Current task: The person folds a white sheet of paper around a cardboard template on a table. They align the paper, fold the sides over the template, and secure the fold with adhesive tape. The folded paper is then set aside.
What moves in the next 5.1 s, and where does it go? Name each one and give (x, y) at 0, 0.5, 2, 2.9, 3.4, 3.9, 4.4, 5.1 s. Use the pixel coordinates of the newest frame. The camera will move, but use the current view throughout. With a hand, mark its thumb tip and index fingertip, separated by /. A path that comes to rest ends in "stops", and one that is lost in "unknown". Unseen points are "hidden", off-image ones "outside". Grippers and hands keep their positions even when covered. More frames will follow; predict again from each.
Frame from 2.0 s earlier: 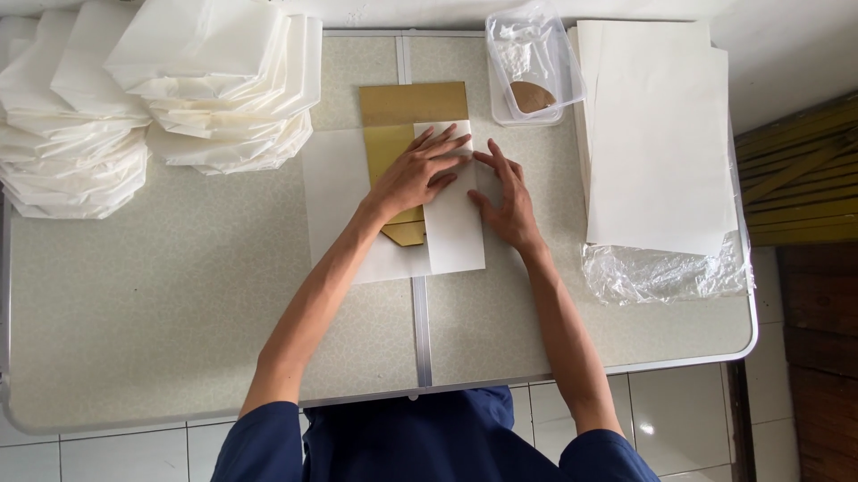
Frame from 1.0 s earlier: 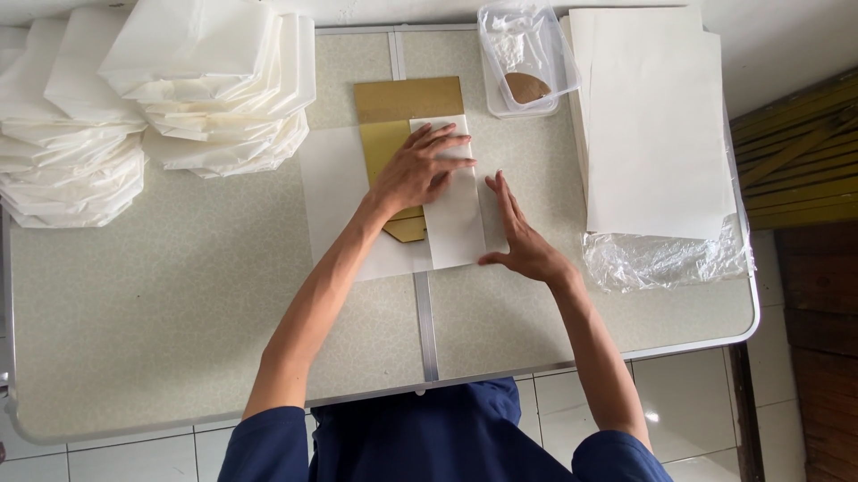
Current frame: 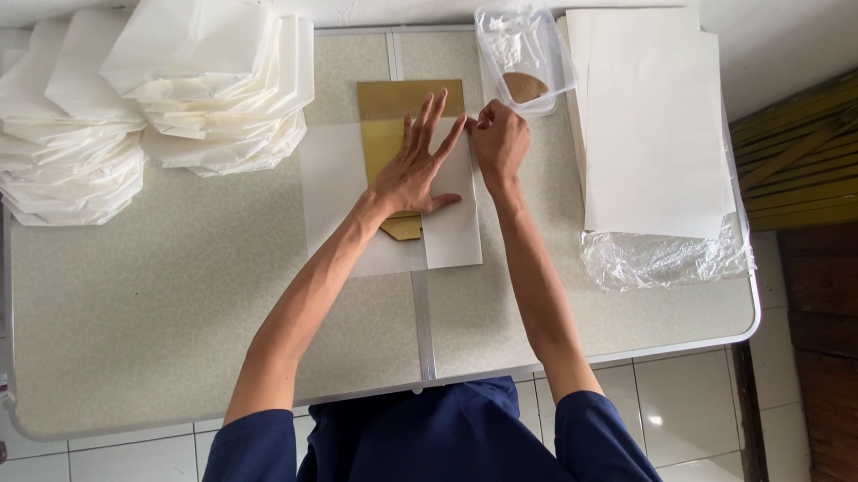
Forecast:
left hand: (457, 202)/(468, 114) (443, 193)/(474, 150) (445, 168)/(452, 131) (422, 206)/(425, 173) (423, 207)/(420, 168) (425, 208)/(421, 170) stops
right hand: (467, 123)/(484, 129) (467, 165)/(491, 164) (459, 170)/(465, 129) (439, 174)/(454, 114) (520, 59)/(515, 26) (524, 83)/(520, 34) (507, 57)/(500, 39) (438, 136)/(413, 123)

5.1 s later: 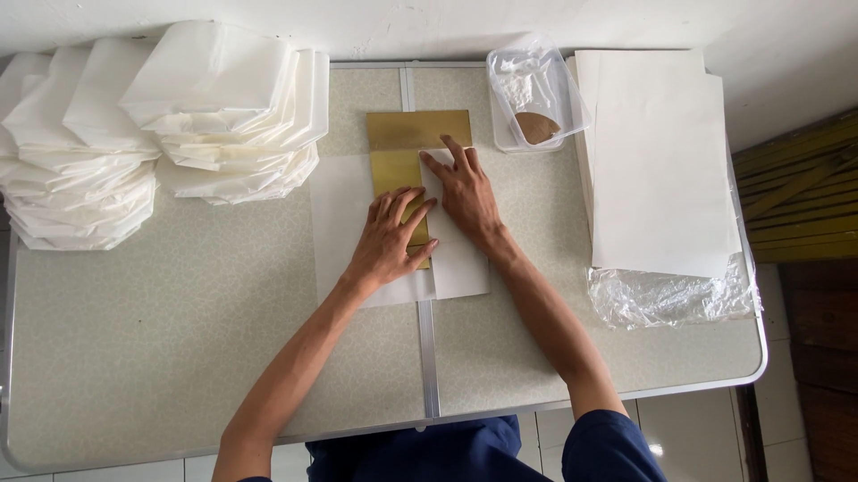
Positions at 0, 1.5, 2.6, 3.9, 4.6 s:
right hand: (449, 168)/(425, 155) (456, 166)/(427, 164) (457, 168)/(429, 179) (466, 183)/(430, 147) (466, 186)/(443, 130)

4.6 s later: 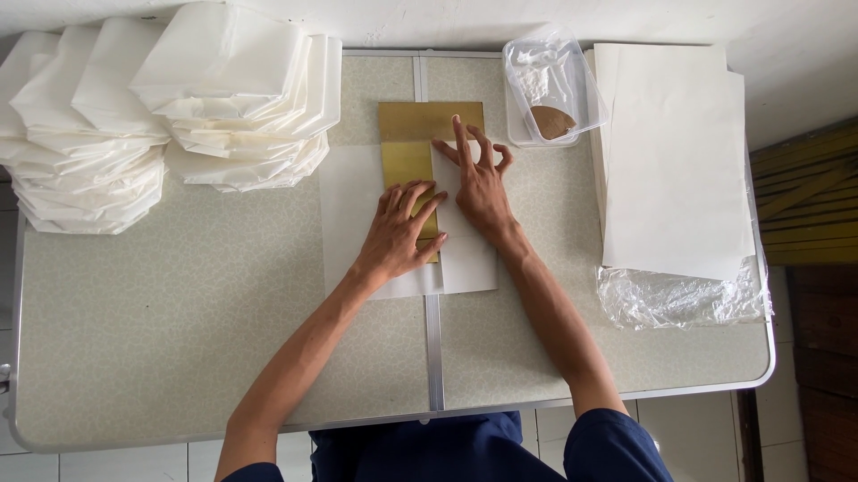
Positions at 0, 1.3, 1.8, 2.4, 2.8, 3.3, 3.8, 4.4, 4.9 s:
white paper sheet: (410, 218) (413, 216) (412, 217) (412, 213) (414, 212) (414, 213) (410, 203) stops
gold cardboard template: (433, 181) (436, 180) (435, 180) (435, 175) (438, 174) (437, 175) (433, 164) stops
left hand: (444, 236)/(447, 196) (446, 239)/(436, 210) (446, 240)/(432, 209) (450, 236)/(425, 172) (452, 237)/(427, 176) (450, 237)/(432, 175) (450, 231)/(442, 194) (446, 227)/(439, 194) (443, 219)/(435, 190)
right hand: (477, 178)/(455, 120) (474, 183)/(440, 177) (467, 186)/(442, 177) (476, 181)/(447, 192) (473, 184)/(443, 197) (468, 191)/(453, 166) (482, 181)/(462, 167) (555, 110)/(542, 97) (572, 110)/(543, 90)

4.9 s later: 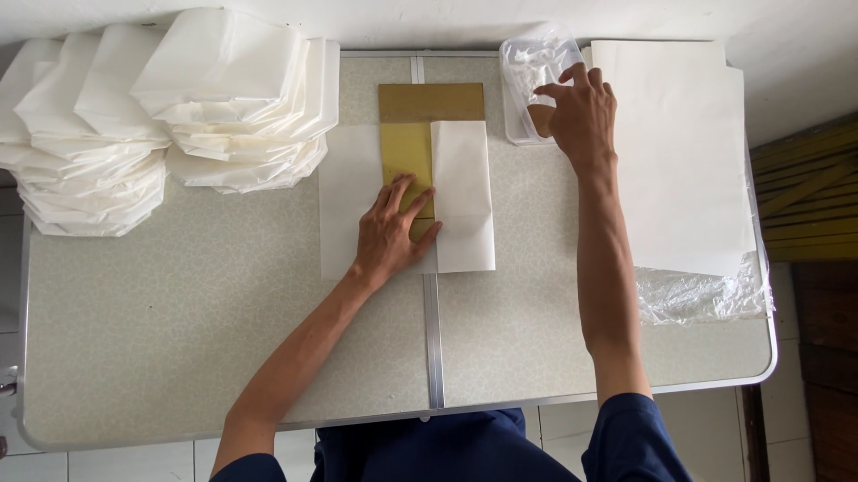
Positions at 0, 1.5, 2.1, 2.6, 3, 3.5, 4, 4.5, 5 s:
left hand: (440, 220)/(431, 191) (441, 227)/(424, 197) (441, 230)/(422, 200) (429, 225)/(422, 208) (433, 238)/(434, 227) (435, 234)/(434, 216) (431, 226)/(435, 213) stops
right hand: (569, 109)/(540, 89) (470, 178)/(438, 179) (477, 182)/(447, 197) (485, 181)/(466, 173) (490, 179)/(478, 152) (538, 111)/(527, 90) (464, 180)/(444, 176) (467, 182)/(440, 187) (469, 180)/(436, 183)

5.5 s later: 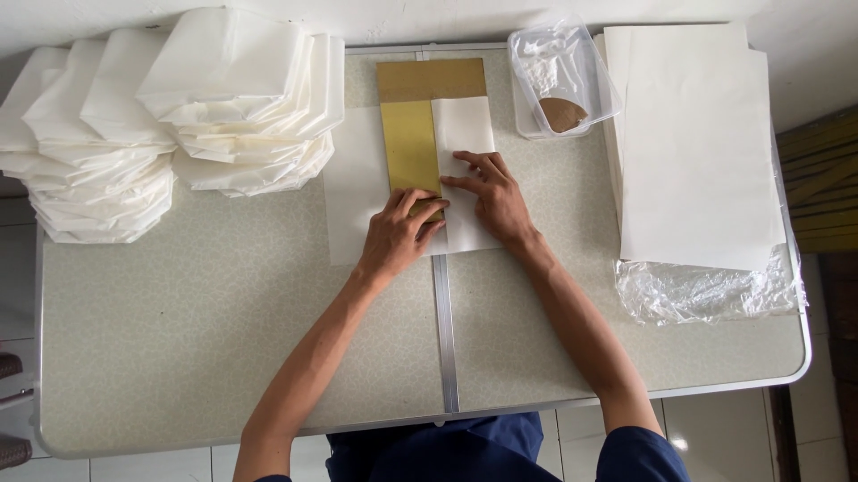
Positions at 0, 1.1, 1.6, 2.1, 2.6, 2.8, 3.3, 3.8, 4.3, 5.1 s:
right hand: (483, 176)/(445, 180) (482, 176)/(446, 187) (484, 175)/(448, 184) (480, 176)/(446, 189) (489, 181)/(459, 192) (525, 149)/(497, 145) (556, 97)/(540, 90) (472, 173)/(448, 165) (472, 179)/(445, 186) (479, 174)/(440, 186)

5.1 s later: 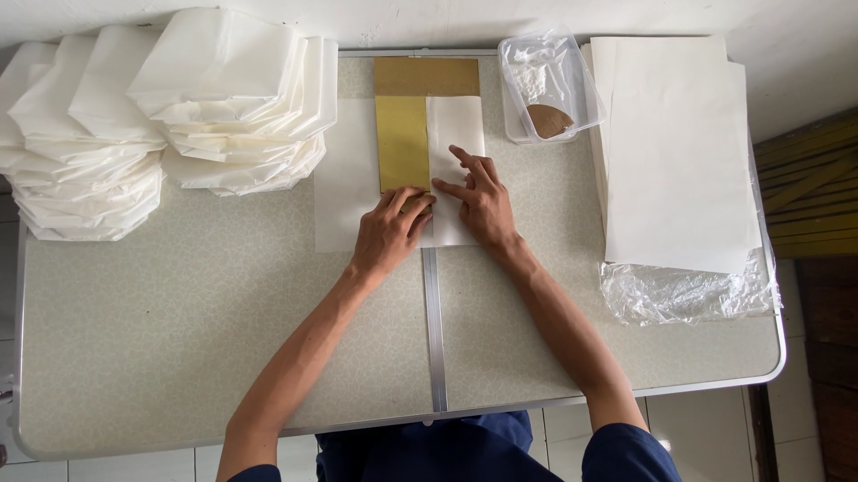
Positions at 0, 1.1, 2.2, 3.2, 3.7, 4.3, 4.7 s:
right hand: (472, 176)/(434, 186) (470, 182)/(439, 204) (458, 182)/(441, 172) (473, 178)/(445, 156) (464, 181)/(440, 168) (542, 107)/(530, 85) (531, 100)/(519, 91)

